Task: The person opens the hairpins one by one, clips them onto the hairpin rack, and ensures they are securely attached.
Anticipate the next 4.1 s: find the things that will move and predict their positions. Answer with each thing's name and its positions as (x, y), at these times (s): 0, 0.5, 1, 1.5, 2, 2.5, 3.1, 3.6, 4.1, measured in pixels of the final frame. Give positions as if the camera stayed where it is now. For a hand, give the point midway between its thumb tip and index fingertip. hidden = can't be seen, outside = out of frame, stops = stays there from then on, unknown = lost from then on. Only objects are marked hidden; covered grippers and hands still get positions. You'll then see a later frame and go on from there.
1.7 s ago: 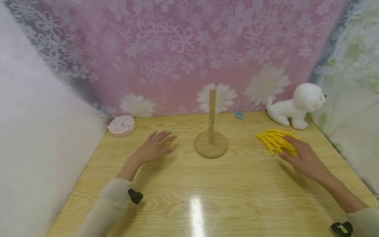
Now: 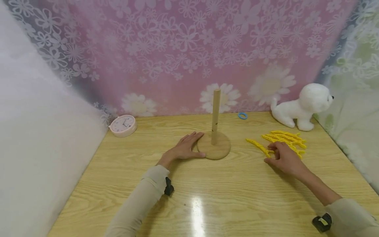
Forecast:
yellow hairpin: (259, 146) (258, 148) (251, 142) (238, 137) (227, 139) (218, 139) (216, 141) stops
right hand: (269, 153) (269, 154) (264, 146) (251, 140) (237, 140) (231, 140) (230, 141) stops

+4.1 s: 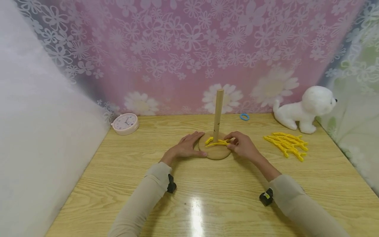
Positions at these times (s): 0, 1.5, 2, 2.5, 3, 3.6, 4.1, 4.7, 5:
yellow hairpin: (278, 145) (278, 145) (277, 144) (266, 147) (266, 147) (261, 148) (256, 141) (243, 134) (236, 133)
right hand: (230, 143) (287, 147) (288, 150) (279, 153) (279, 153) (275, 148) (270, 140) (257, 135) (250, 135)

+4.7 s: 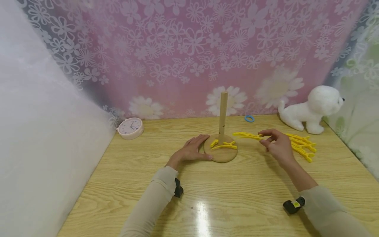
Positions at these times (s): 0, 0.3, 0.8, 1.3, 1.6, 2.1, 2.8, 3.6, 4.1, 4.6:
yellow hairpin: (249, 136) (241, 135) (228, 138) (224, 140) (224, 140) stops
right hand: (263, 137) (255, 136) (241, 138) (236, 139) (236, 139) (236, 140) (236, 140) (246, 141) (270, 139) (298, 143)

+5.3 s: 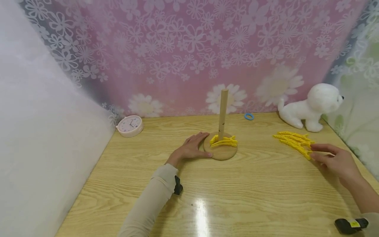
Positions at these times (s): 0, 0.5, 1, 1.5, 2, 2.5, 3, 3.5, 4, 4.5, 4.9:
yellow hairpin: (297, 147) (296, 147) (293, 148) (283, 145) (267, 136) (251, 133) (235, 133) (225, 135) stops
right hand: (310, 150) (310, 153) (309, 146) (297, 143) (282, 135) (265, 133) (247, 133) (239, 134) stops

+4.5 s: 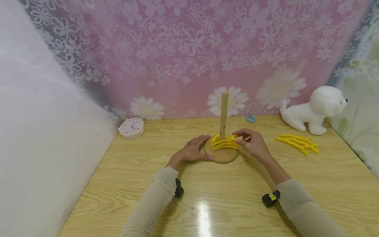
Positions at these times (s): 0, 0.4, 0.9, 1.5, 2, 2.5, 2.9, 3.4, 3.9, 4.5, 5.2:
yellow hairpin: (293, 144) (293, 144) (293, 144) (293, 144) (293, 144) (290, 143) (282, 146) (282, 146) (279, 140) (261, 135) (238, 131)
right hand: (238, 137) (239, 137) (256, 136) (289, 141) (306, 146) (304, 147) (295, 148) (295, 150) (295, 141) (276, 134) (252, 133)

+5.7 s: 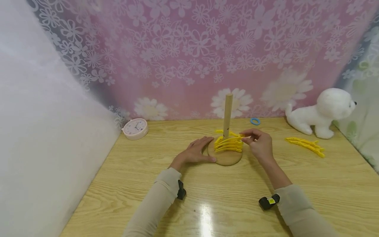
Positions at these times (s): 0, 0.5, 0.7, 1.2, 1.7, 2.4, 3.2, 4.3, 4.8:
right hand: (245, 136) (245, 136) (243, 137) (242, 136) (244, 136) (261, 136) (309, 142) (324, 151) (324, 149)

